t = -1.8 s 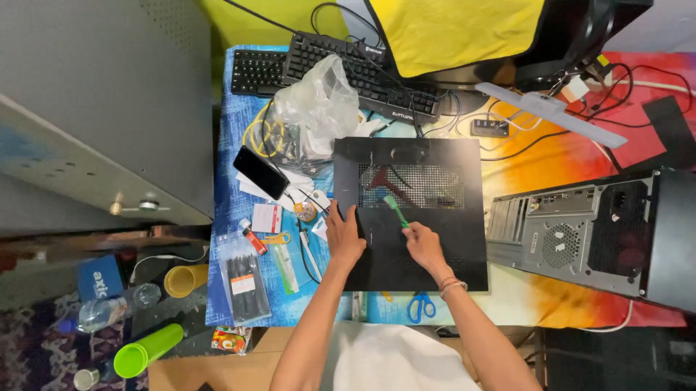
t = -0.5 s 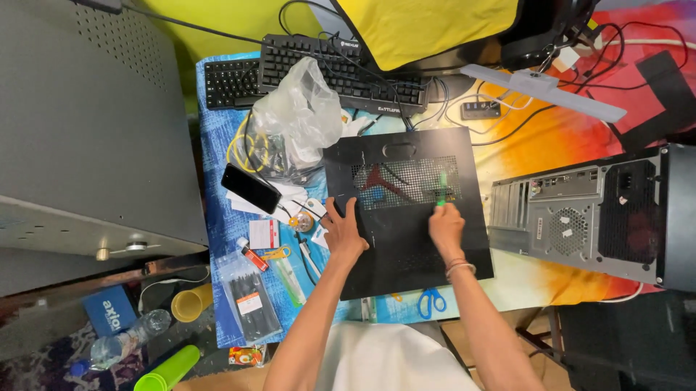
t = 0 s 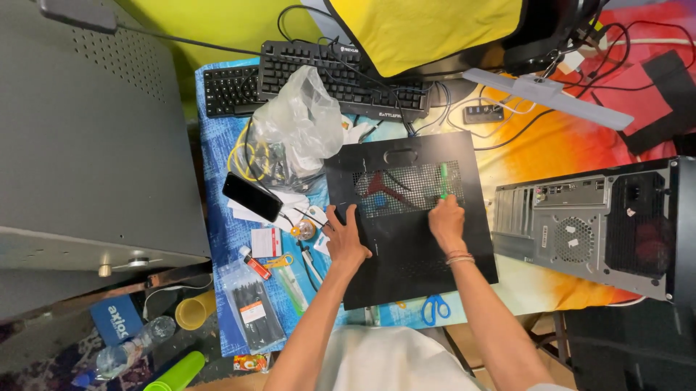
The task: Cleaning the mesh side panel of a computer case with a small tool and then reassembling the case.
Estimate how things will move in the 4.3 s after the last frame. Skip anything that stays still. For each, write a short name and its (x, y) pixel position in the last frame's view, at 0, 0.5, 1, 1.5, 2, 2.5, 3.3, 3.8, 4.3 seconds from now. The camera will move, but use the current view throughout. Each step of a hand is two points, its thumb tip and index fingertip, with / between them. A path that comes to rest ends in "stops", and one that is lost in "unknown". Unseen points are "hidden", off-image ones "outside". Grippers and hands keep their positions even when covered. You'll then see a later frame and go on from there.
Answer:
green toothbrush: (445, 185) (372, 189) (370, 200) (363, 186) (428, 182) (460, 185) (414, 224) (392, 204) (365, 198)
left hand: (371, 256)/(353, 208) (370, 258)/(353, 207) (370, 258)/(353, 207) (370, 257)/(351, 207) (364, 234)/(385, 191) (392, 250)/(394, 190) (390, 246)/(358, 187) (382, 244)/(352, 188) (380, 246)/(350, 186)
right hand: (443, 202)/(445, 204) (383, 205)/(385, 206) (382, 219)/(384, 221) (372, 201)/(374, 204) (434, 199)/(436, 201) (464, 201)/(464, 204) (421, 243)/(420, 243) (400, 222)/(404, 227) (379, 213)/(381, 213)

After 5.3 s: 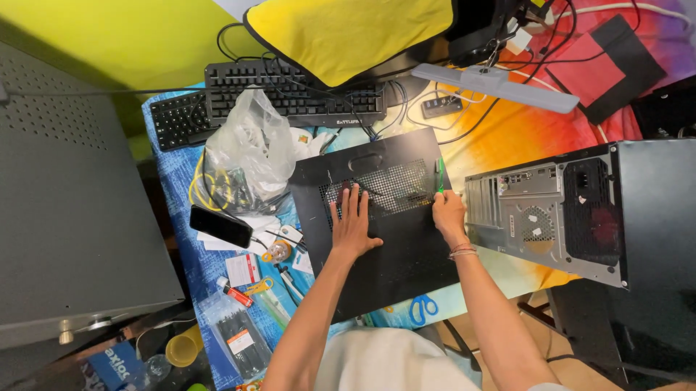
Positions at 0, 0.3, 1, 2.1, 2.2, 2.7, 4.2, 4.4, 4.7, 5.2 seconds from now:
green toothbrush: (439, 179) (369, 206) (395, 203) (448, 212) (452, 212) (351, 246) (348, 194) (420, 178) (420, 177) (440, 186)
left hand: (380, 242)/(365, 192) (372, 242)/(357, 186) (383, 239)/(377, 186) (385, 251)/(381, 201) (385, 252)/(381, 202) (342, 243)/(326, 201) (349, 235)/(329, 187) (365, 234)/(351, 186) (376, 235)/(362, 188) (374, 238)/(364, 196)
right hand: (441, 194)/(439, 198) (378, 219)/(378, 220) (403, 219)/(403, 221) (449, 230)/(447, 230) (449, 231)/(447, 231) (355, 262)/(354, 253) (359, 210)/(361, 211) (422, 194)/(423, 197) (422, 192)/(421, 197) (441, 203)/(441, 205)

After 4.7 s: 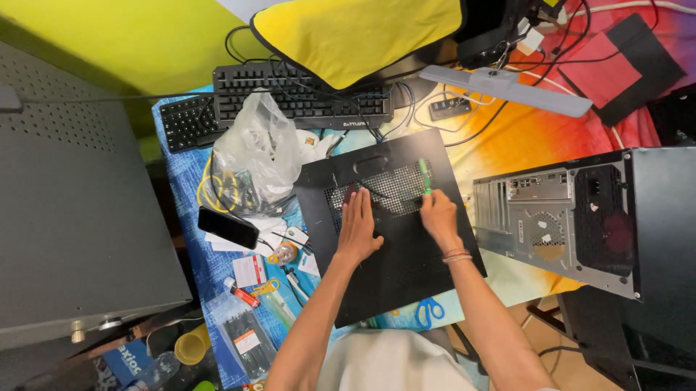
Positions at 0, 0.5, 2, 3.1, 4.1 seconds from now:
computer case side panel with mesh vent: (388, 224) (388, 224) (388, 224) (386, 248) (425, 246)
green toothbrush: (426, 180) (447, 190) (352, 244) (367, 236) (571, 184)
left hand: (381, 239)/(368, 191) (380, 242)/(370, 200) (361, 262)/(333, 219) (324, 223)/(312, 215) (332, 236)/(325, 236)
right hand: (428, 196)/(427, 200) (448, 206)/(447, 209) (365, 261)/(368, 262) (350, 288)/(379, 263) (522, 251)/(544, 211)

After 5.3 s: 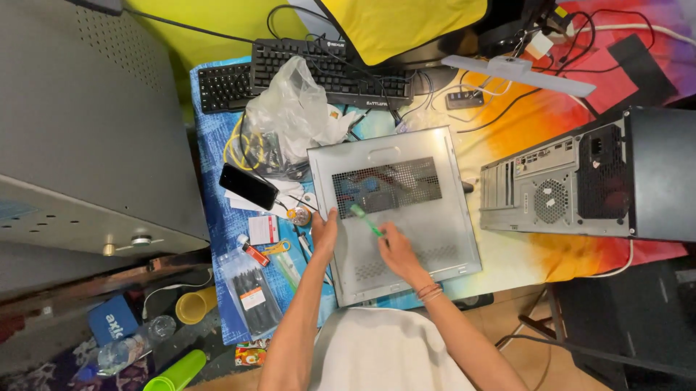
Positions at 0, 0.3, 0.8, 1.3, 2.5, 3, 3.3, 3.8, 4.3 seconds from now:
green toothbrush: (369, 222) (440, 209) (425, 207) (395, 204) (380, 193) (348, 190) (363, 169) (402, 156) (416, 188)
left hand: (334, 206)/(318, 210) (332, 211)/(317, 211) (331, 212)/(321, 210) (326, 208)/(317, 199) (333, 212)/(318, 177) (331, 211)/(320, 182) (333, 209)/(322, 184) (334, 211)/(322, 188) (338, 216)/(319, 203)
right hand: (381, 241)/(380, 232) (440, 229)/(442, 222) (431, 227)/(431, 218) (406, 224)/(405, 215) (390, 207)/(387, 198) (361, 200)/(356, 193) (374, 182)/(372, 174) (415, 165)/(410, 158) (426, 205)/(423, 196)

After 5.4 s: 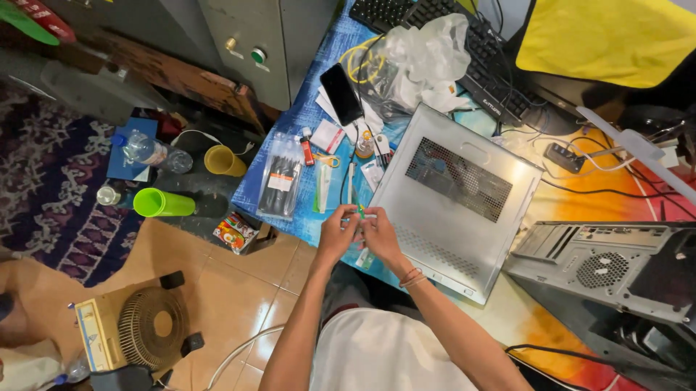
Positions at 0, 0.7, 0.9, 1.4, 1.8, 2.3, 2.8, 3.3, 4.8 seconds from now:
green toothbrush: (360, 211) (363, 206) (358, 214) (344, 236) stops
white toothbrush: (350, 182) (350, 182) (350, 182) (350, 182) (350, 182) (350, 182) (361, 184) (403, 235) (401, 240)
left hand: (358, 214)/(358, 207) (373, 205)/(370, 195) (388, 195)/(376, 191) (387, 207)/(380, 200) (375, 219)/(369, 212) (365, 202)/(370, 206) (369, 197)/(366, 204) (388, 240)/(402, 241) (373, 259)/(352, 260)
right hand: (363, 221)/(364, 212) (451, 234)/(453, 231) (471, 253)/(473, 253) (485, 263)/(477, 267) (428, 237)/(424, 231) (396, 213)/(392, 208) (405, 219)/(401, 213) (402, 239)/(395, 240) (412, 253)/(403, 244)

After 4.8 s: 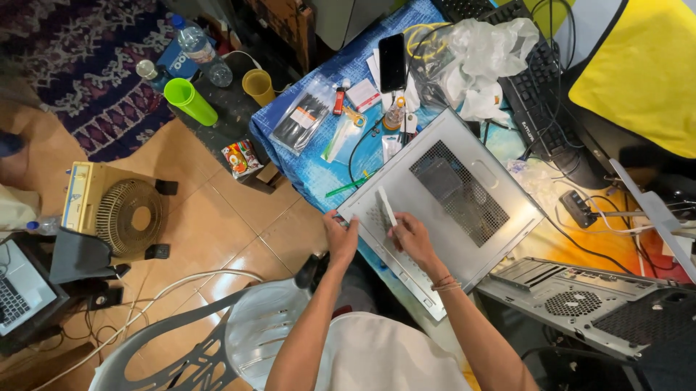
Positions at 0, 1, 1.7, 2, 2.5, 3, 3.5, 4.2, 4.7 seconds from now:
green toothbrush: (348, 186) (360, 166) (391, 196) (382, 230) (390, 217) (384, 227) (393, 217) (401, 223) (401, 222)
white toothbrush: (389, 212) (364, 149) stops
left hand: (355, 217)/(336, 213) (341, 169)/(347, 195) (362, 227)/(366, 229) (365, 237)/(355, 232) (364, 236)/(359, 234) (363, 238)/(358, 235) (364, 240)/(338, 221) (377, 250)/(346, 216) (383, 259)/(363, 225)
right hand: (394, 227)/(389, 218) (372, 147)/(378, 145) (390, 212)/(391, 218) (387, 237)/(388, 238) (399, 228)/(397, 229) (393, 239)/(392, 237) (406, 234)/(402, 219) (416, 240)/(406, 226) (418, 244)/(407, 227)

